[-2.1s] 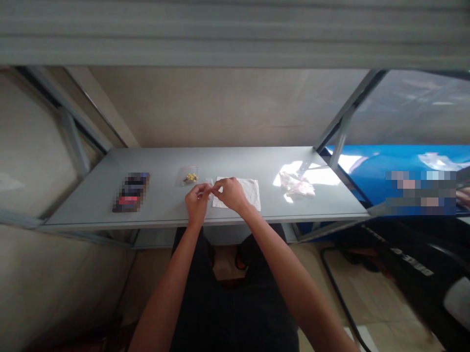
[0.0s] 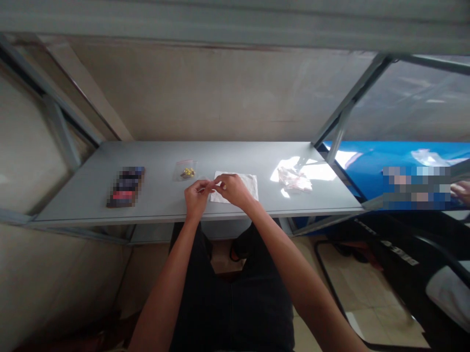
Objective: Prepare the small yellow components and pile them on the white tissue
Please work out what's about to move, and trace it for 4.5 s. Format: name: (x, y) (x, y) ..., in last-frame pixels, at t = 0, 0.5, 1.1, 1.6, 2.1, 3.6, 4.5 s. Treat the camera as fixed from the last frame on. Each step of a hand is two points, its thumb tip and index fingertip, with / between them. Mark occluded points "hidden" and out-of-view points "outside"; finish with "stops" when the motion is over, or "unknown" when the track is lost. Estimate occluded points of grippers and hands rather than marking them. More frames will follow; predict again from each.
small clear plastic bag: (211, 187) (212, 187) (213, 188) (216, 185) (212, 178) (238, 166) (265, 178)
left hand: (213, 183)/(212, 184) (212, 181)/(214, 189) (215, 184)/(216, 186) (215, 187)/(214, 191) (211, 181)/(209, 185) (214, 179)/(215, 176) (200, 181)/(197, 169)
right hand: (214, 186)/(213, 187) (215, 186)/(215, 193) (218, 186)/(217, 192) (222, 184)/(221, 188) (218, 177)/(209, 172) (248, 171)/(246, 172) (265, 176)/(260, 171)

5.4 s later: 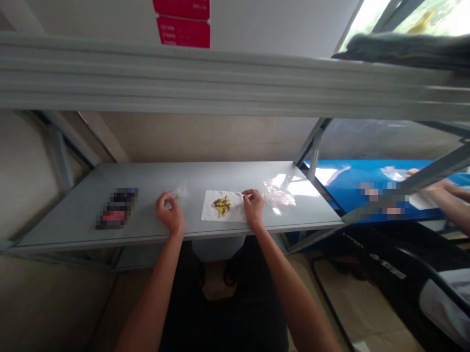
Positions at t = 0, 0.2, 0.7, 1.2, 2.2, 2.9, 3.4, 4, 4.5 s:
small clear plastic bag: (178, 194) (180, 198) (207, 194) (201, 188) (203, 200) (208, 200) (209, 194) (219, 196) (220, 197)
left hand: (171, 198)/(172, 193) (163, 199)/(162, 194) (196, 191)/(195, 190) (176, 191)/(175, 191) (201, 199)/(202, 202) (202, 204)/(201, 208) (203, 191)/(203, 192) (211, 189)/(211, 188) (213, 189)/(209, 185)
right hand: (247, 198)/(243, 196) (247, 198)/(243, 196) (221, 191)/(218, 194) (207, 187)/(210, 190) (208, 200)/(207, 202) (214, 196)/(212, 198) (220, 190)/(222, 191) (228, 193)/(227, 191) (229, 194)/(229, 195)

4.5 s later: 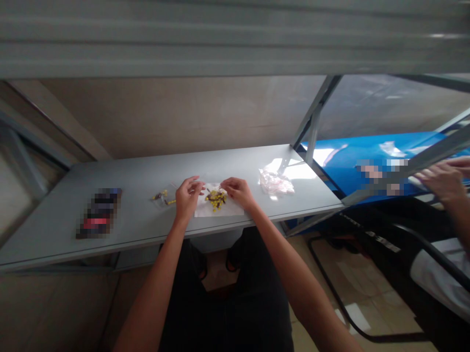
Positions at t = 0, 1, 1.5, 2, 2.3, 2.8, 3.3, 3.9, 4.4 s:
small clear plastic bag: (211, 190) (227, 176) (268, 176) hidden hidden hidden hidden hidden hidden
small clear plastic bag: (162, 197) (162, 197) (175, 195) (167, 194) (180, 199) (174, 200) (176, 200) (182, 202) (186, 196)
left hand: (203, 183)/(200, 178) (198, 186)/(198, 183) (174, 198)/(176, 196) (165, 198)/(165, 198) (180, 204)/(175, 203) (177, 199)/(178, 196) (180, 203)/(181, 207) (182, 207)/(181, 211) (180, 199)/(178, 195)
right hand: (222, 186)/(222, 186) (234, 177)/(233, 177) (280, 173)/(280, 173) (222, 185)/(216, 183) (190, 191)/(190, 193) (181, 202)/(184, 205) (183, 208)/(188, 208) (193, 198)/(188, 197) (198, 191)/(195, 183)

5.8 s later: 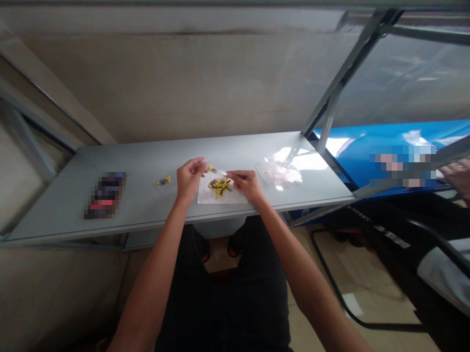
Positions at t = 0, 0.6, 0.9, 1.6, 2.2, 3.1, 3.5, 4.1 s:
small clear plastic bag: (214, 171) (215, 171) (216, 174) (219, 177) (217, 177) (213, 174) (216, 176) (271, 167)
left hand: (208, 164)/(206, 160) (209, 162)/(208, 159) (210, 170)/(206, 164) (216, 178)/(218, 176) (216, 177)/(217, 174) (209, 171)/(206, 172) (207, 172)/(209, 175) (175, 182)/(174, 175)
right hand: (228, 175)/(225, 175) (226, 176)/(224, 176) (227, 176)/(225, 177) (226, 172)/(223, 174) (228, 172)/(225, 172) (221, 173)/(220, 168) (223, 177)/(225, 178) (284, 164)/(284, 157)

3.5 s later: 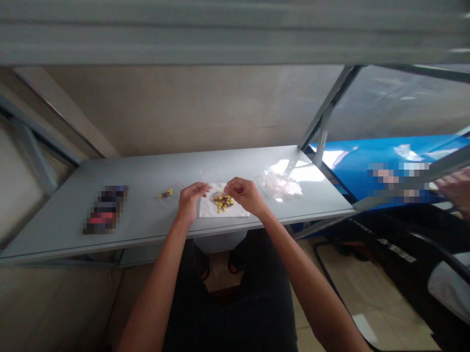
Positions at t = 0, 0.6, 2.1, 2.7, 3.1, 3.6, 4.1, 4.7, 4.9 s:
small clear plastic bag: (217, 190) (271, 180) hidden hidden hidden hidden hidden hidden hidden
small clear plastic bag: (167, 193) (173, 193) (186, 207) (190, 206) (202, 199) (211, 191) (214, 188) stops
left hand: (210, 186)/(211, 189) (177, 195)/(176, 188) (192, 204)/(191, 202) (192, 207)/(192, 213) (196, 202)/(195, 207) (205, 193)/(203, 190) (208, 183)/(208, 180) (207, 180)/(206, 178) (209, 182)/(209, 184)
right hand: (225, 190)/(227, 192) (284, 177)/(283, 171) (194, 205)/(197, 210) (197, 203)/(202, 212) (210, 193)/(200, 187) (223, 191)/(215, 179) (225, 188)/(224, 185) (226, 189)/(226, 190) (226, 190)/(226, 190)

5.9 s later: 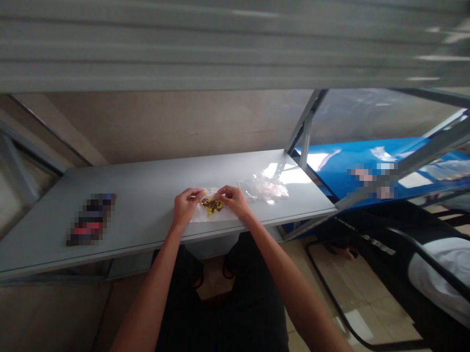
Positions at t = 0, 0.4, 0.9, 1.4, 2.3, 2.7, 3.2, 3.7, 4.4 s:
small clear plastic bag: (209, 195) (209, 195) (209, 194) (210, 194) (211, 194) (210, 195) (209, 195) (248, 190) hidden
left hand: (204, 191)/(203, 191) (205, 192)/(204, 193) (204, 191)/(204, 192) (206, 190)/(204, 190) (207, 196)/(204, 193) (206, 196)/(203, 194) (201, 196)/(202, 196) (187, 197)/(189, 197) (191, 204)/(192, 201)
right hand: (216, 195)/(217, 196) (217, 196)/(216, 195) (216, 196)/(217, 196) (217, 195)/(218, 195) (216, 195)/(216, 197) (217, 192)/(218, 194) (216, 187)/(214, 188) (253, 172)/(252, 167) (253, 189)/(251, 187)

